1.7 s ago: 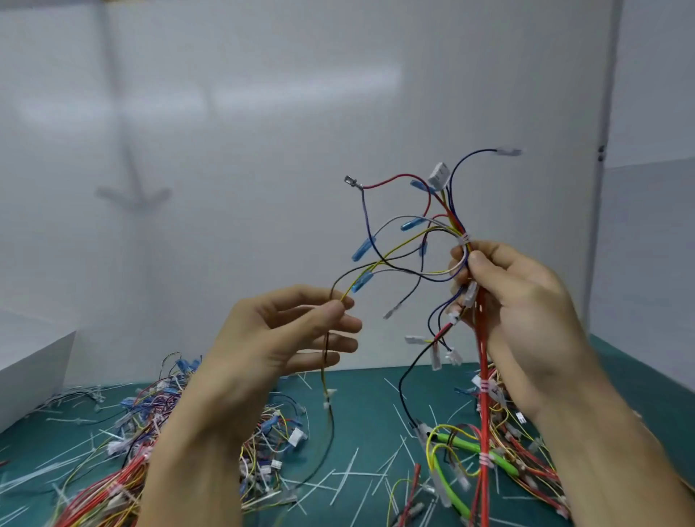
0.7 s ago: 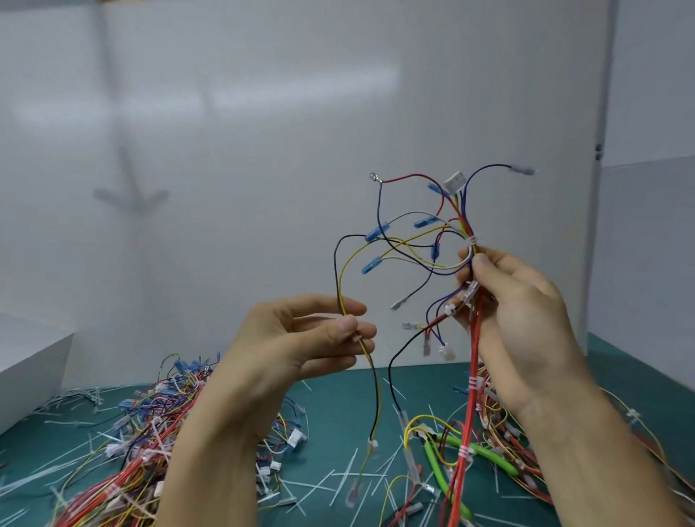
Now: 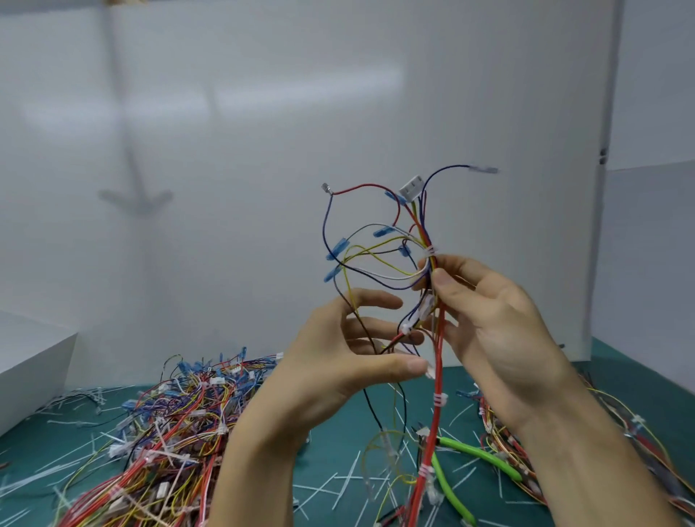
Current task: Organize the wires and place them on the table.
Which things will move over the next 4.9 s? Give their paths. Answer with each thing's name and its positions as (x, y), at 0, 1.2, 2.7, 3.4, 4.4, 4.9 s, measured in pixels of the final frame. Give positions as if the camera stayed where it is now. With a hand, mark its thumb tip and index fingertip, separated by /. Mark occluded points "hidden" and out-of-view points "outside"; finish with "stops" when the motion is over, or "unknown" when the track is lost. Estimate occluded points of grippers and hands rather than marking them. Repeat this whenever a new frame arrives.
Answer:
red multicolored wire harness: (437, 310) (385, 312) (395, 318) (370, 318) (430, 305) (442, 297)
left hand: (425, 369)/(401, 309) (356, 288)/(362, 283) (391, 325)/(375, 291) (362, 311)/(334, 263) (415, 425)/(410, 421) (363, 361)/(373, 369)
right hand: (434, 273)/(416, 265) (390, 326)/(379, 318) (395, 307)/(390, 305) (363, 349)/(378, 338) (434, 294)/(430, 282) (464, 271)/(456, 260)

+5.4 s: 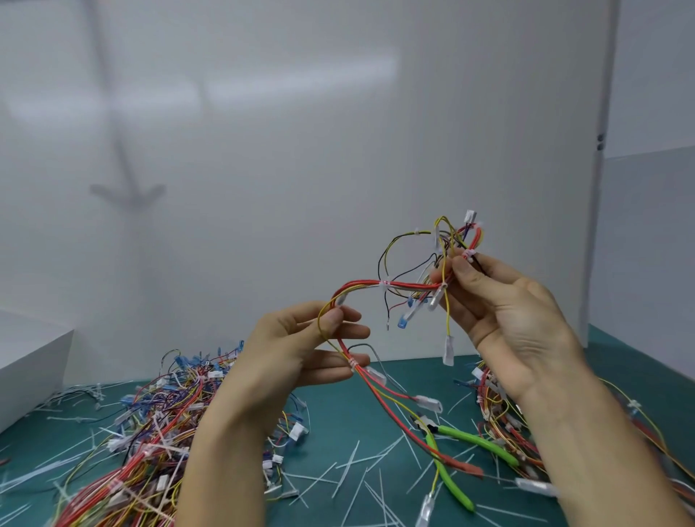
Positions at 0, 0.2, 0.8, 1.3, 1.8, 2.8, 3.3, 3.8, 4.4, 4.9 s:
red multicolored wire harness: (432, 286) (430, 287) (416, 298) (357, 326) (408, 341) (465, 315) (448, 316) (382, 327) (370, 328) (403, 322)
left hand: (340, 312)/(359, 317) (340, 309)/(358, 312) (343, 316)/(370, 310) (350, 309)/(350, 301) (394, 354)/(407, 350) (421, 413)/(443, 389) (438, 380)/(440, 395) (391, 332)/(397, 334) (373, 299)/(383, 297) (382, 306)/(398, 315)
right hand: (458, 263)/(444, 252) (454, 265)/(440, 252) (414, 289)/(414, 273) (352, 401)/(353, 385) (406, 283)/(391, 303) (465, 255)/(453, 238) (455, 261)/(444, 244) (399, 301)/(396, 295) (357, 350)/(342, 351) (401, 297)/(381, 298)

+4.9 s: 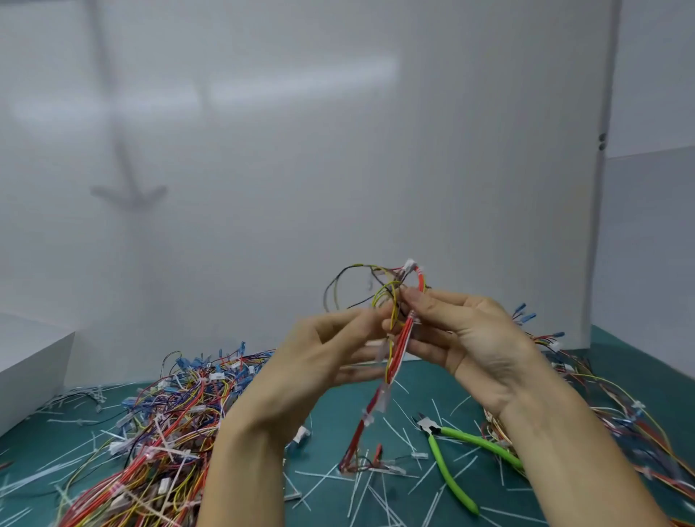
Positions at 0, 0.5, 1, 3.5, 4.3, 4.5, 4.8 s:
red multicolored wire harness: (406, 324) (435, 299) (430, 299) hidden (535, 416) stops
left hand: (385, 308)/(401, 316) (363, 400)/(373, 398) (348, 366)/(362, 347) unknown
right hand: (405, 298)/(384, 299) (460, 262)/(443, 256) (463, 258)/(441, 253) (421, 300)/(403, 304) (386, 331)/(381, 333) (374, 331)/(389, 347) (352, 410)/(365, 425)

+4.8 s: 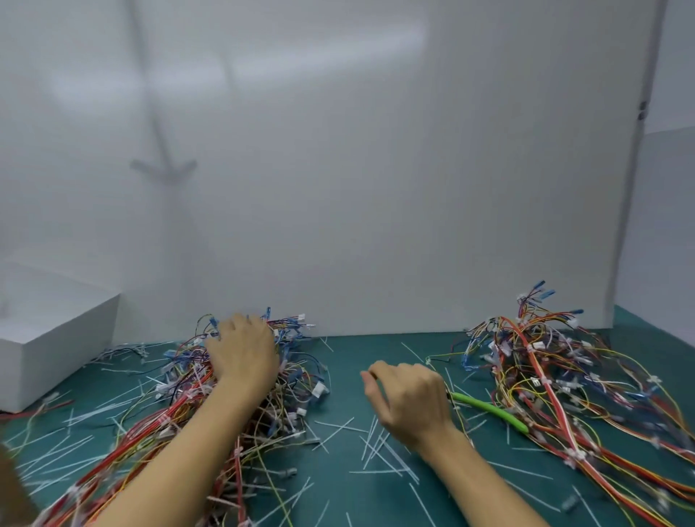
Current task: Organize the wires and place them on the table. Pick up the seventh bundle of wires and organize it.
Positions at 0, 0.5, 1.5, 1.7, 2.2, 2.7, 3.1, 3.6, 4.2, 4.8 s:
wire harness with blue terminals: hidden (199, 353) (284, 297) (320, 316) (405, 327) (469, 304) (435, 307) (441, 277) (428, 249) (406, 302)
large pile of multicolored wires: (228, 413) (228, 413) (228, 413) (228, 413) (228, 413) (228, 413) (228, 413) (228, 413) (228, 413) (208, 394)
left hand: (269, 347)/(250, 330) (225, 325)/(210, 328) (322, 255)/(319, 254) (339, 277)/(340, 272) (318, 307)/(329, 310) (241, 328)/(226, 323) (384, 391)/(379, 379) (414, 398)/(401, 405) (396, 272)/(408, 277) (339, 412)/(355, 385)
right hand: (367, 368)/(379, 383) (381, 372)/(383, 377) (361, 301)/(346, 307) (343, 281)/(317, 297) (409, 271)/(397, 277) (481, 224)/(468, 227) (420, 227)/(422, 226) (474, 221)/(466, 209) (459, 228)/(457, 218) (430, 268)/(428, 257)

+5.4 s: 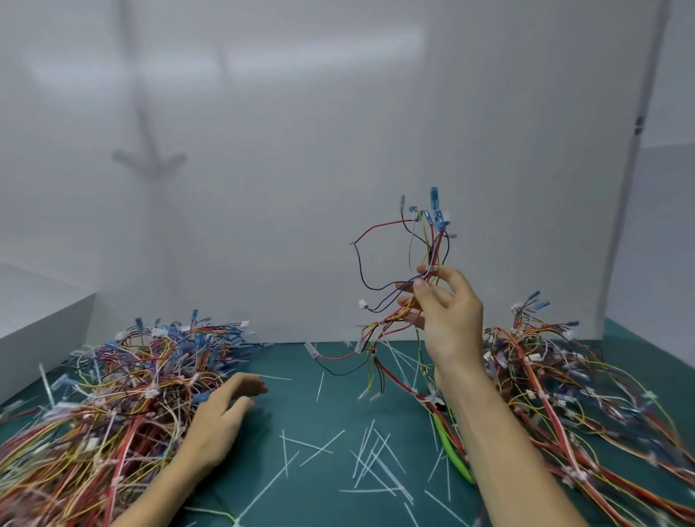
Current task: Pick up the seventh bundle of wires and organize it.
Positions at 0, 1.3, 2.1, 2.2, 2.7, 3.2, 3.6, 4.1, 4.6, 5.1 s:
wire harness with blue terminals: (400, 317) (401, 300) (285, 321) (283, 326) (258, 327) (281, 325) (281, 321) (301, 322) (341, 313) (373, 304)
large pile of multicolored wires: (122, 413) (131, 403) stops
left hand: (248, 406)/(266, 389) (402, 247)/(372, 236) (299, 221)/(303, 229) (306, 227)/(310, 237) (227, 220)/(237, 224) (267, 220)/(277, 224) (268, 222)/(276, 228) (304, 228)/(309, 233) (354, 228)/(369, 246) (356, 243)/(337, 225)
right hand: (420, 280)/(420, 269) (404, 253)/(420, 256) (414, 347)/(401, 353) (405, 370)/(393, 377) (447, 385)/(462, 380) (398, 384)/(427, 407) (473, 285)/(455, 284) (453, 281)/(434, 272) (329, 289)/(368, 243) (374, 261)/(377, 240)

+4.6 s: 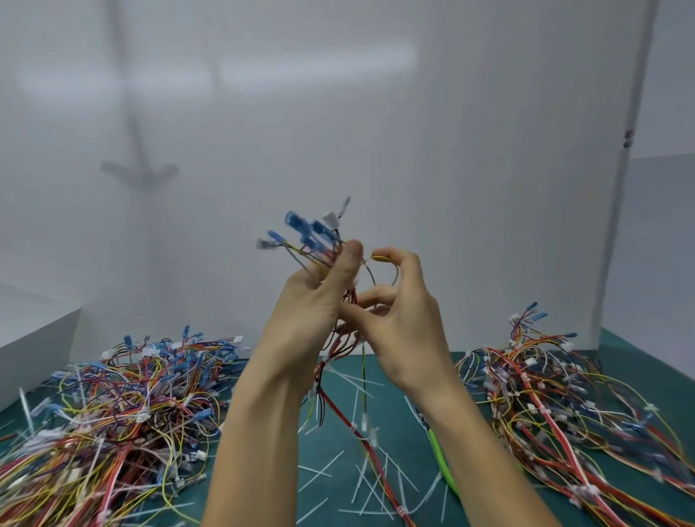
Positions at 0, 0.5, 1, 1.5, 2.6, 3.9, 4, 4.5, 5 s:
wire harness with blue terminals: (342, 331) (375, 321) (384, 326) (398, 322) (374, 309) (380, 320) (381, 318) (367, 322) (341, 323)
left hand: (355, 244)/(370, 260) (357, 258)/(336, 239) (324, 233)/(330, 237) (324, 278)/(329, 262) (379, 307)/(385, 288) (312, 269)/(318, 272) (312, 264)/(319, 269) (375, 317)/(375, 307) (327, 275)/(330, 267)
right hand: (328, 306)/(368, 257) (375, 276)/(378, 255) (379, 274)/(383, 275) (405, 256)/(408, 260) (407, 254)/(408, 249) (382, 286)/(379, 273) (384, 281)/(382, 269) (380, 278)/(376, 254) (349, 357)/(356, 334)

